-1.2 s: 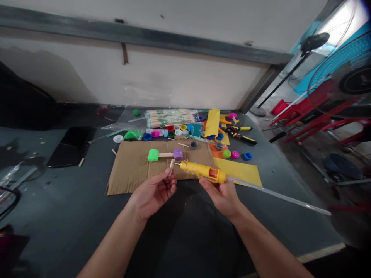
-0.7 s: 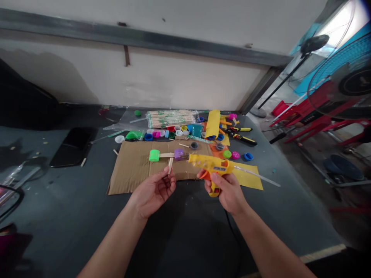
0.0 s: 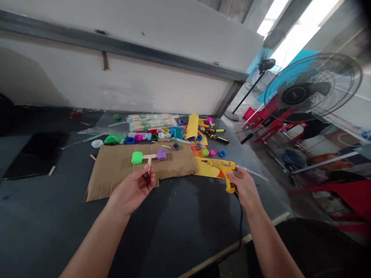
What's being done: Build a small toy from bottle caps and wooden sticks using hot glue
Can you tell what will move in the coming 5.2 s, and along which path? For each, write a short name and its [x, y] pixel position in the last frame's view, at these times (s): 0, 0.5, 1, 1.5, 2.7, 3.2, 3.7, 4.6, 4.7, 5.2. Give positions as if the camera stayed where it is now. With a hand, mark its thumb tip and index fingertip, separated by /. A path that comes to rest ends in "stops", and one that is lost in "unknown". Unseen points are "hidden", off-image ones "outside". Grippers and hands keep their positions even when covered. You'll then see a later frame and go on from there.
short wooden stick piece: [150, 161] [151, 163] [153, 168] [157, 173] [163, 169] [163, 169] [162, 167] [166, 153] [167, 156] [176, 177]
stick toy with green and purple bottle caps: [150, 157] [150, 157] [150, 157] [150, 157] [150, 157] [150, 157] [150, 157] [149, 157] [150, 158] [158, 169]
left hand: [149, 168]/[150, 167] [151, 168]/[151, 169] [153, 173]/[155, 175] [157, 176]/[159, 180] [158, 174]/[158, 172] [157, 172]/[157, 173] [154, 171]/[156, 166] [137, 164]/[136, 154] [138, 164]/[136, 154] [143, 168]/[148, 155]
right hand: [226, 172]/[230, 167] [226, 174]/[231, 171] [166, 164]/[161, 159] [158, 172]/[155, 168] [165, 168]/[167, 165] [166, 168]/[167, 165] [166, 168]/[168, 163] [169, 149]/[172, 151] [171, 151]/[173, 153] [180, 170]/[182, 173]

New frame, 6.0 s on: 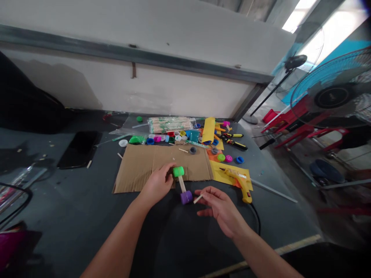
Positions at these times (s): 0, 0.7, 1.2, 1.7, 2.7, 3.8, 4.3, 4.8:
short wooden stick piece: [198, 199] [187, 167] [189, 155] [186, 151] [186, 152] [181, 150] stops
stick toy with green and purple bottle caps: [182, 184] [183, 181] [184, 171] stops
left hand: [170, 175]/[178, 165] [175, 171]/[178, 163] [178, 160]/[181, 155] [176, 157]/[178, 152] [182, 154]/[183, 151] [176, 152]/[177, 153] stops
right hand: [202, 190]/[202, 193] [189, 162]/[192, 165] [192, 152]/[193, 155] [187, 151]/[188, 152] [188, 151]/[186, 150] [196, 156]/[188, 148] [192, 143]/[189, 148] [189, 150]/[187, 150]

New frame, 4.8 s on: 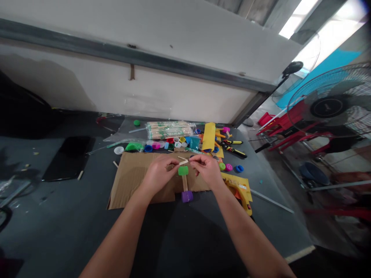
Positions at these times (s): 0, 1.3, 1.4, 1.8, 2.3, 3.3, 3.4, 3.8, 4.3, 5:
short wooden stick piece: [184, 163] [164, 153] [167, 154] [170, 155] [170, 156] [174, 156] [173, 156] [174, 155] [174, 155] [180, 151]
left hand: [178, 165]/[179, 166] [158, 157]/[160, 157] [160, 158]/[162, 157] [165, 159]/[167, 158] [165, 158]/[166, 158] [168, 159]/[169, 158] [168, 159]/[169, 159] [169, 158]/[170, 155] [168, 157]/[169, 157] [165, 156]/[166, 152]
right hand: [191, 162]/[189, 161] [188, 147]/[190, 150] [189, 147]/[188, 149] [188, 147]/[192, 153] [192, 143]/[197, 153] [179, 155]/[178, 154] [179, 156]/[177, 154] [180, 155]/[179, 154] [180, 155]/[179, 154] [186, 150]/[186, 148]

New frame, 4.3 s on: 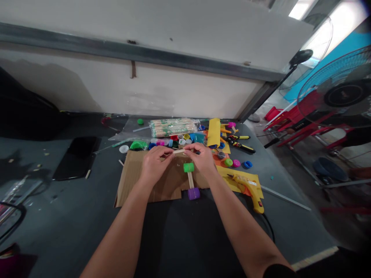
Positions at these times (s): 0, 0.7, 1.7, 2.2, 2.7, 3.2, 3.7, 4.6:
short wooden stick piece: [179, 151] [185, 147] [194, 161] [189, 161] [190, 161] [190, 161] [190, 163] [199, 164]
left hand: [173, 154]/[174, 153] [169, 152]/[171, 149] [180, 161]/[184, 161] [183, 161]/[186, 161] [184, 162]/[187, 164] [187, 162]/[189, 162] [188, 162]/[190, 162] [186, 170]/[189, 165]
right hand: [185, 151]/[184, 150] [191, 145]/[191, 144] [198, 158]/[196, 159] [191, 159]/[188, 161] [192, 159]/[189, 162] [191, 160]/[188, 162] [191, 161]/[188, 163] [201, 160]/[199, 160]

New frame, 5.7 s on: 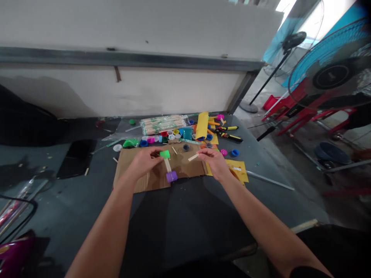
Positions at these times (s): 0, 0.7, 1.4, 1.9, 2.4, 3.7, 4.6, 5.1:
yellow hot glue gun: [237, 171] [237, 171] [237, 171] [237, 171] [237, 171] [237, 171] [224, 170] [178, 154]
short wooden stick piece: [193, 158] [171, 184] [165, 153] [160, 147] [158, 149] [150, 146] [152, 149] [145, 151]
left hand: [164, 157]/[164, 152] [154, 162]/[159, 153] [151, 146]/[154, 145] [158, 143]/[161, 144] [157, 145]/[158, 147] [152, 141]/[149, 142] [152, 144]/[151, 146] [147, 146]/[147, 151]
right hand: [197, 155]/[196, 154] [175, 180]/[176, 179] [166, 150]/[166, 151] [162, 144]/[160, 145] [159, 144]/[157, 146] [235, 157]/[236, 160] [222, 175]/[215, 172] [169, 158]/[173, 162]

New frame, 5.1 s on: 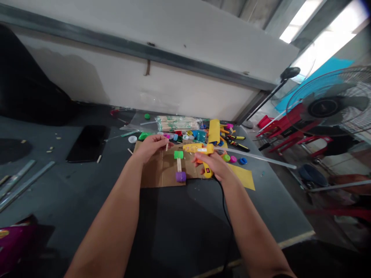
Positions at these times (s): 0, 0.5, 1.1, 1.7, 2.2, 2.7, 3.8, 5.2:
yellow hot glue gun: [201, 152] [202, 150] [199, 151] [198, 151] [200, 150] [203, 151] [208, 154] [207, 156]
short wooden stick piece: [167, 145] [168, 146] [169, 150] [170, 149] [175, 146] [174, 144] [180, 148] [180, 149]
left hand: [171, 140]/[168, 146] [172, 141]/[171, 144] [174, 144]/[170, 148] [174, 144]/[171, 148] [177, 143]/[177, 144] [176, 141]/[175, 141] [179, 146]/[179, 147] [180, 148]/[180, 148]
right hand: [194, 154]/[194, 159] [193, 154]/[196, 161] [190, 155]/[195, 163] [189, 154]/[194, 162] [190, 155]/[195, 161] [195, 153]/[196, 161] [206, 156]/[202, 165] [201, 159]/[199, 168]

